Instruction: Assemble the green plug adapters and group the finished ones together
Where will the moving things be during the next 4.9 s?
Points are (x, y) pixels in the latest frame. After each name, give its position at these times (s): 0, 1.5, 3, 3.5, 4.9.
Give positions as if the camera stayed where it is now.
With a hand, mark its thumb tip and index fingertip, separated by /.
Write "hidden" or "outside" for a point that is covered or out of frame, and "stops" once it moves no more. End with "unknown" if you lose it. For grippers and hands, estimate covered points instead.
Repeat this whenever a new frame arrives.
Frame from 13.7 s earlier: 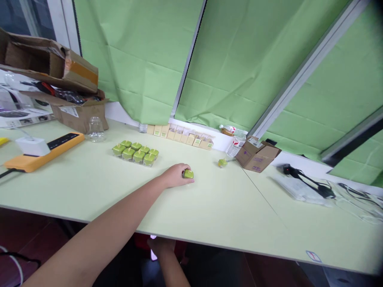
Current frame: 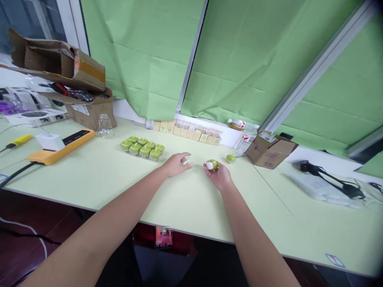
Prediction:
green plug adapter: (212, 165) (194, 168) (197, 171) (196, 172) (192, 164)
small white adapter insert: (209, 166) (200, 170) (201, 172) (201, 174) (197, 167)
left hand: (191, 167)/(191, 157) (196, 171)/(206, 164) (199, 177)/(202, 168) (199, 177)/(202, 170) (197, 172)/(199, 161)
right hand: (215, 159)/(213, 160) (198, 167)/(197, 167) (165, 229)/(165, 224) (177, 276)/outside (195, 163)/(195, 170)

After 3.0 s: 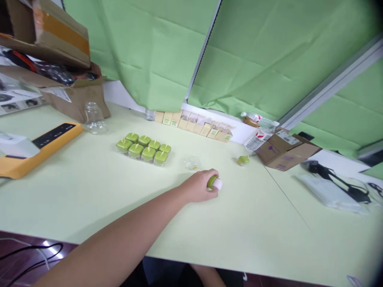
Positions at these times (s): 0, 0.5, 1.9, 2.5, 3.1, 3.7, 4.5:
green plug adapter: (212, 183) (213, 185) (208, 175) (204, 172) (203, 169) (203, 168) (209, 168)
small white adapter insert: (218, 184) (219, 187) (213, 178) (214, 174) hidden hidden hidden
left hand: (216, 191)/(219, 180) (216, 192)/(220, 182) (213, 185)/(215, 171) (204, 173)/(211, 169) (204, 172)/(209, 164) (204, 168)/(206, 159) (213, 169)/(209, 166)
right hand: (173, 243)/(172, 235) outside (211, 173)/(210, 180) (216, 172)/(209, 169) (210, 171)/(209, 163) (209, 171)/(209, 168) (216, 167)/(214, 165)

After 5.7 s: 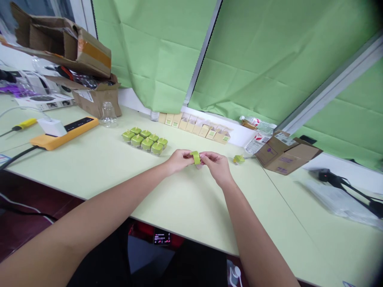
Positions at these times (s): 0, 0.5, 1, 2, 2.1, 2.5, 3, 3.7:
green plug adapter: (196, 158) (197, 158) (197, 157) (191, 169) stops
left hand: (200, 161)/(198, 160) (199, 159)/(197, 160) (196, 158)/(195, 160) (194, 148)/(187, 149) (194, 148)/(187, 149) (196, 151)/(189, 150) (197, 148)/(194, 153) (187, 156)/(187, 154)
right hand: (201, 155)/(199, 155) (203, 158)/(200, 154) (203, 156)/(201, 156) (190, 174)/(194, 168) (189, 175)/(191, 169) (195, 163)/(194, 160) (205, 153)/(204, 147) (206, 159)/(208, 160)

